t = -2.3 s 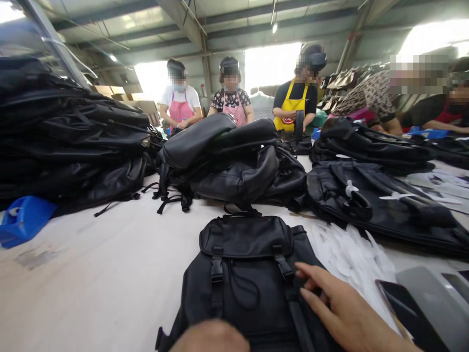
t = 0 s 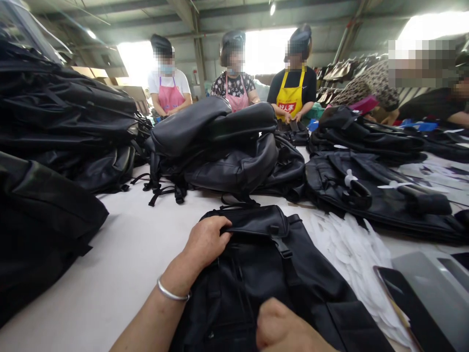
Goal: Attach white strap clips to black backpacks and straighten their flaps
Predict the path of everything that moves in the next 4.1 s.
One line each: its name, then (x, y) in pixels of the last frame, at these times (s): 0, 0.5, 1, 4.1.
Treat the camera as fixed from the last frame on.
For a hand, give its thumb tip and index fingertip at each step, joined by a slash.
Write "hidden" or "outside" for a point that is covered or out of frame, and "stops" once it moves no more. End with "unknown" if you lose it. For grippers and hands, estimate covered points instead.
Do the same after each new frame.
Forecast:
black backpack with buckled flap: (258, 280) (254, 278) (250, 273) (263, 279)
left hand: (229, 231)/(233, 226) (232, 265)/(247, 249) (245, 256)/(248, 255) (247, 261)/(250, 261)

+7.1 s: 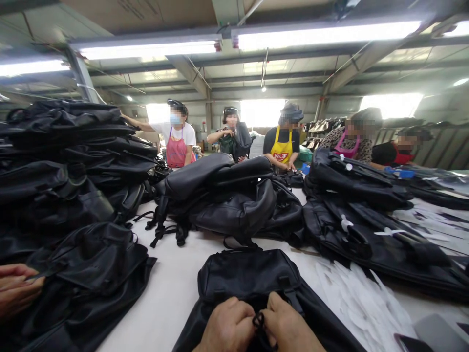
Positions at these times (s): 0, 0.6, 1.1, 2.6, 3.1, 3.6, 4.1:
black backpack with buckled flap: (253, 311) (252, 311) (253, 322) hidden hidden (257, 331) (255, 328)
left hand: (255, 322)/(254, 328) (247, 317)/(258, 304) (248, 315)/(257, 313) unknown
right hand: (275, 333)/(264, 337) (257, 312)/(252, 310) (266, 322)/(263, 309) unknown

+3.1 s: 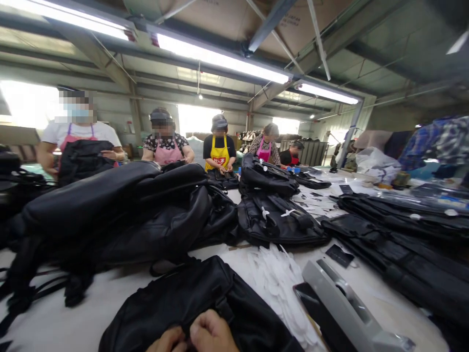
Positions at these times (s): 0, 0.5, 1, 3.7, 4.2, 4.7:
black backpack with buckled flap: hidden outside outside hidden hidden (209, 300)

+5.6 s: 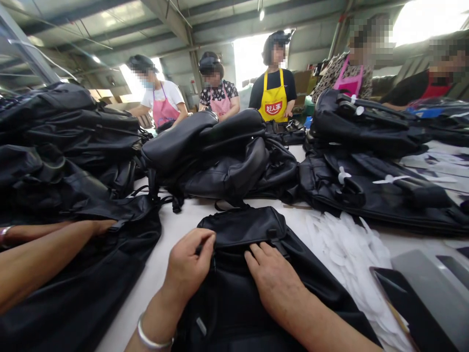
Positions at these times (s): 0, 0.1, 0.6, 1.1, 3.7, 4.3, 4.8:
left hand: (215, 242)/(218, 240) (205, 238)/(203, 245) (198, 246)/(197, 255) (215, 246)/(217, 239) (215, 252)/(220, 243) (219, 254)/(225, 242) (217, 249)/(221, 240)
right hand: (256, 269)/(243, 253) (255, 276)/(241, 259) (247, 271)/(236, 249) (286, 240)/(284, 233) (238, 242)/(230, 234) (237, 246)/(228, 244) (247, 258)/(235, 248)

